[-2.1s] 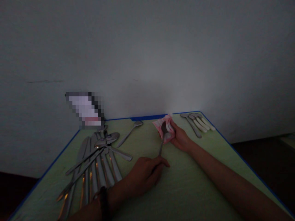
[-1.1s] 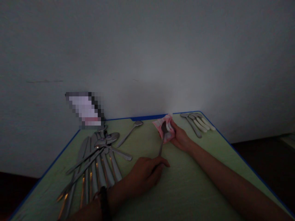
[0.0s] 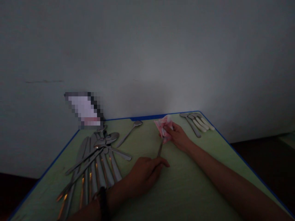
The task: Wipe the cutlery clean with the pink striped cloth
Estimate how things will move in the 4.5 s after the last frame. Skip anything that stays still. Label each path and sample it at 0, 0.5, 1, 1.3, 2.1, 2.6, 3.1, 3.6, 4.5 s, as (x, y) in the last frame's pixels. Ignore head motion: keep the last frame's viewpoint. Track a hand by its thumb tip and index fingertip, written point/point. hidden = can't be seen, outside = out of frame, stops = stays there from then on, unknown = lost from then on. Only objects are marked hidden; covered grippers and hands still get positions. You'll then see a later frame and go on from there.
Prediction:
metal spoon: (161, 147) (161, 139) (162, 145) (161, 147) (159, 146) (159, 147) stops
pink striped cloth: (164, 128) (173, 124) (169, 125) (167, 125) (166, 126) (166, 126) (165, 127) stops
left hand: (162, 166)/(168, 166) (156, 149)/(160, 146) (161, 157)/(164, 165) (159, 162)/(156, 172) (159, 154)/(162, 157) (159, 154)/(160, 145) (160, 156)/(162, 145) (161, 158)/(163, 147) (161, 159)/(164, 150)
right hand: (166, 126)/(163, 126) (176, 121)/(169, 123) unknown

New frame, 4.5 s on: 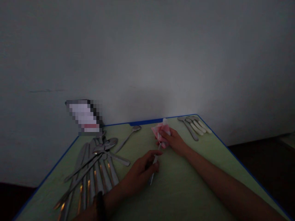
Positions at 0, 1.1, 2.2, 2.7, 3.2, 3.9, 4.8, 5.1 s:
pink striped cloth: (161, 133) (161, 133) (166, 129) (167, 129) (165, 130) (161, 132) stops
left hand: (158, 163)/(161, 154) (158, 164)/(162, 154) (156, 160)/(160, 160) (156, 161)/(161, 161) (156, 164)/(161, 168) (157, 167)/(163, 171) stops
right hand: (161, 131)/(159, 132) (161, 131)/(159, 132) (174, 120)/(164, 122) (175, 120)/(168, 123) unknown

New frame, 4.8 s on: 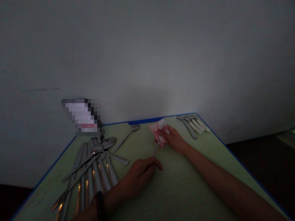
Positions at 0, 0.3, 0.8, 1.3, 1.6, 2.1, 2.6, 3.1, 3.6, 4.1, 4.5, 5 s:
metal spoon: (156, 150) (156, 150) (156, 150) (157, 150) (157, 145) (155, 148) (160, 148) (158, 149) (157, 150) (154, 148) (159, 145) (156, 149)
pink striped cloth: (160, 132) (160, 132) (160, 132) (162, 130) (167, 128) (160, 133) (166, 127) (165, 128) (166, 127) (158, 137) (167, 126) (162, 133)
left hand: (155, 167)/(161, 171) (155, 167)/(161, 171) (155, 166)/(161, 170) (156, 166)/(162, 171) (152, 156)/(156, 148) (156, 159)/(159, 159) (158, 165)/(161, 160) (155, 160)/(160, 161) (154, 159)/(160, 160) (154, 155)/(157, 152) (155, 156)/(159, 155) (155, 158)/(159, 156)
right hand: (160, 132)/(159, 131) (160, 132)/(159, 131) (160, 132)/(159, 131) (163, 128)/(161, 132) (170, 124)/(164, 127) (165, 127)/(156, 134) (167, 126)/(163, 127) (163, 130)/(162, 128) (169, 125)/(163, 131) (160, 130)/(153, 136) (166, 126)/(163, 125) (164, 128)/(157, 137)

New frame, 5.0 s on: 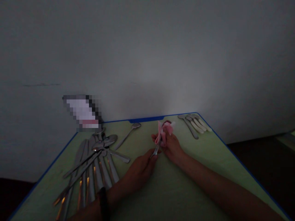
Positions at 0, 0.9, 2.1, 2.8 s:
metal spoon: (157, 148) (143, 134) (121, 106) (127, 129)
pink striped cloth: (164, 132) (139, 120) (134, 120) (142, 125)
left hand: (157, 157)/(160, 155) (125, 109)/(127, 111) (105, 98)/(105, 105) (131, 114)/(131, 127)
right hand: (166, 127)/(159, 136) (135, 117)/(133, 125) (131, 119)/(137, 132) (143, 131)/(144, 134)

